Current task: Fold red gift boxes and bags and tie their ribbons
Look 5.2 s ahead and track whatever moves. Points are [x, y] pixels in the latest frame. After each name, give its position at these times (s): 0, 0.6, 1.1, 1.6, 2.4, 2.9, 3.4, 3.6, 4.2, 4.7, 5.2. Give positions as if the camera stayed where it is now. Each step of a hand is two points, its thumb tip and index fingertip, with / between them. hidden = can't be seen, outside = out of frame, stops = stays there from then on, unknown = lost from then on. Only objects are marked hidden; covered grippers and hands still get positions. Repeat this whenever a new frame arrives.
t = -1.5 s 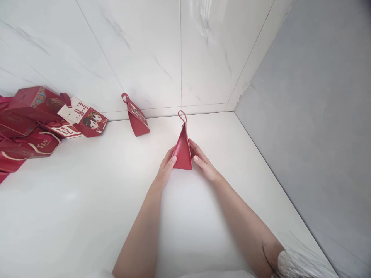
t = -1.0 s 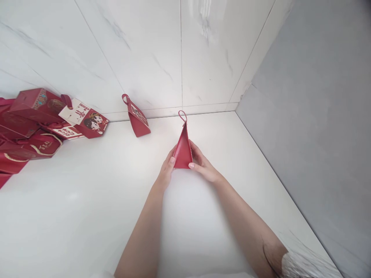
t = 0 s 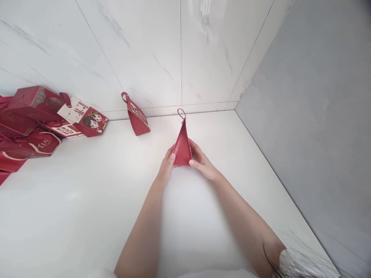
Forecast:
red floral triangular gift box with gold characters: [183, 146] [177, 139] stops
left hand: [174, 152]/[179, 143] [167, 148]/[169, 147] [164, 147]/[173, 146] stops
right hand: [189, 160]/[186, 139] [191, 152]/[186, 139] [193, 149]/[189, 140] stops

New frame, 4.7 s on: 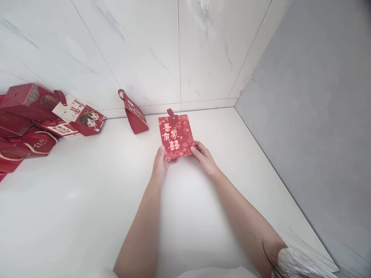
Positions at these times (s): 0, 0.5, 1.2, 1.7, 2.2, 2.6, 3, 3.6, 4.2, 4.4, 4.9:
red floral triangular gift box with gold characters: [176, 137] [176, 137] [183, 133] [183, 136] [187, 141] [196, 137] [185, 143] stops
left hand: [163, 145]/[173, 144] [163, 145]/[172, 144] [179, 155]/[163, 138] [179, 153]/[175, 144] [176, 152]/[175, 146] [182, 156]/[171, 140] [174, 150]/[173, 142] stops

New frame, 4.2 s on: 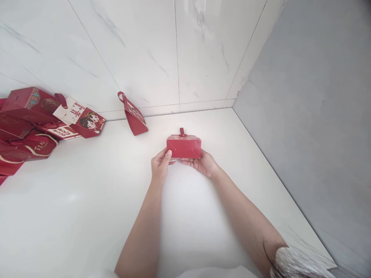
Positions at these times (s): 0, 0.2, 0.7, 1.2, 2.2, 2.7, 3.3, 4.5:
red floral triangular gift box with gold characters: [184, 146] [184, 146] [184, 146] [185, 144] [182, 157] [176, 146] [177, 147] [173, 163]
left hand: [171, 151]/[172, 144] [171, 150]/[172, 144] [171, 150]/[172, 144] [168, 152]/[168, 141] [169, 161]/[175, 146] [162, 146]/[169, 144] [163, 146]/[171, 146] [149, 148]/[159, 146]
right hand: [193, 147]/[183, 148] [193, 146]/[184, 147] [193, 147]/[184, 147] [194, 149]/[191, 143] [191, 149]/[190, 143] [190, 149]/[189, 145] [190, 148]/[188, 147] [191, 151]/[182, 153]

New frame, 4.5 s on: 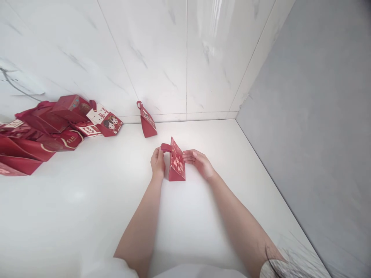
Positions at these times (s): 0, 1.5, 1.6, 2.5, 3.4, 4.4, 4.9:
red triangular gift box with wedding couple picture: [148, 123] [148, 123] [148, 123] [148, 123] [166, 136] [181, 150] [181, 150]
right hand: [193, 152]/[185, 154] [198, 159]/[195, 158] [198, 159]/[195, 159] [191, 157]/[187, 157] [193, 151]/[191, 145] [190, 152]/[194, 158] [191, 152]/[189, 156]

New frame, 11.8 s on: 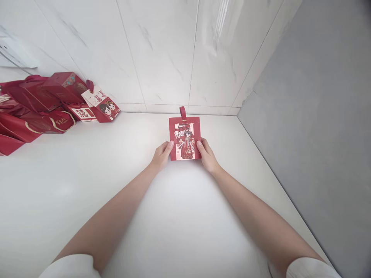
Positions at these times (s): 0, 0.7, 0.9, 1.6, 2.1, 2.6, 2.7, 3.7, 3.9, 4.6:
left hand: [173, 142]/[177, 149] [172, 142]/[177, 148] [173, 142]/[179, 146] [178, 147]/[181, 146] [177, 146]/[180, 146] [178, 146]/[181, 146] [178, 146]/[181, 146] [179, 151]/[176, 132] [176, 148]/[178, 132] [175, 149]/[177, 133]
right hand: [198, 141]/[194, 139] [197, 142]/[195, 139] [197, 142]/[195, 139] [200, 139]/[196, 140] [200, 139]/[196, 139] [200, 139]/[196, 140] [200, 139]/[196, 140] [188, 154]/[190, 133] [188, 155]/[186, 135] [189, 155]/[184, 139]

